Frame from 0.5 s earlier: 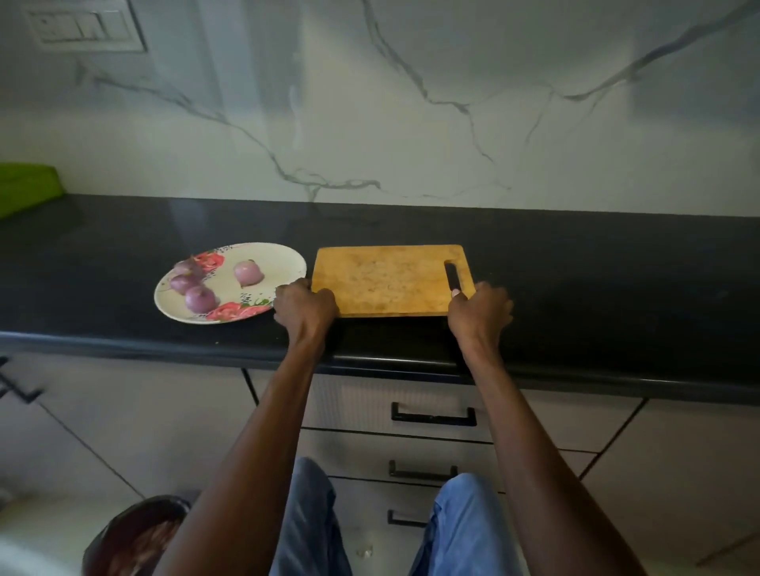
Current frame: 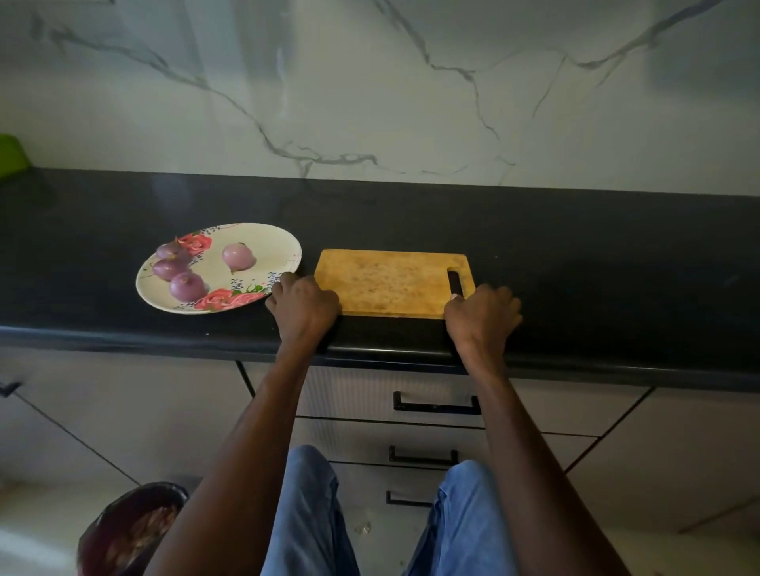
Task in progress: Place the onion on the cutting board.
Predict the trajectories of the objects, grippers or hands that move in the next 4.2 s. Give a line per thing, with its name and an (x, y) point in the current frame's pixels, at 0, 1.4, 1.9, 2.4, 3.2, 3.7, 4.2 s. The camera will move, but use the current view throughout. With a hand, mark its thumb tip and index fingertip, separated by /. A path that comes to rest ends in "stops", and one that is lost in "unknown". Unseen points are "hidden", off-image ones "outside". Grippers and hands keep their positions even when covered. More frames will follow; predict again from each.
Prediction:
pale pink peeled onion: (237, 255) (256, 241) (413, 241) (406, 258) stops
purple peeled onion: (188, 286) (195, 266) (363, 239) (381, 254) stops
left hand: (321, 299)/(317, 296) (207, 268)/(189, 253) (372, 251)/(369, 234) (383, 254)/(386, 254) (374, 252)/(383, 250) (335, 231)/(338, 220) (182, 276)/(157, 255)
right hand: (459, 294)/(475, 299) (254, 248)/(258, 220) (404, 253)/(409, 227) (403, 271)/(410, 238) (397, 274)/(415, 236) (395, 246)/(409, 215) (217, 257)/(187, 234)

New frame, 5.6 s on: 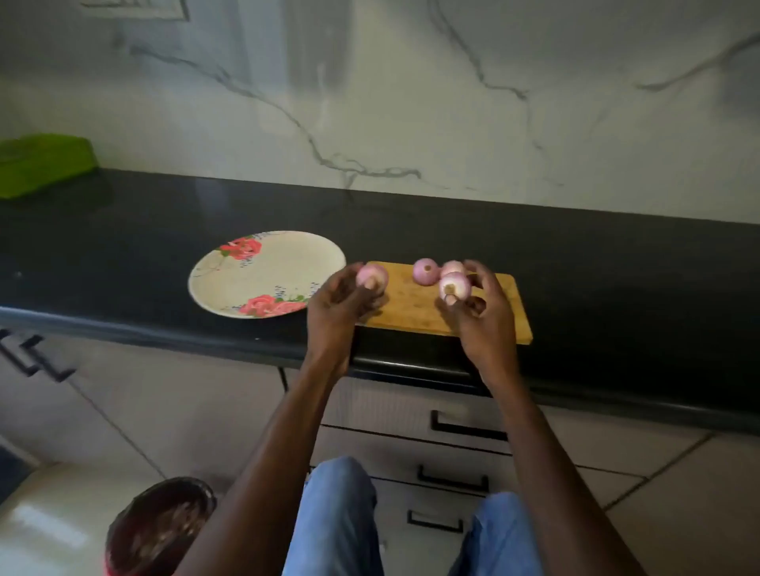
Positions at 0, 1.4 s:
purple peeled onion: (372, 278) (431, 290)
purple peeled onion: (455, 286) (474, 301)
left hand: (372, 283)/(368, 269) (442, 291)/(418, 271)
right hand: (443, 296)/(459, 266) (454, 318)/(469, 284)

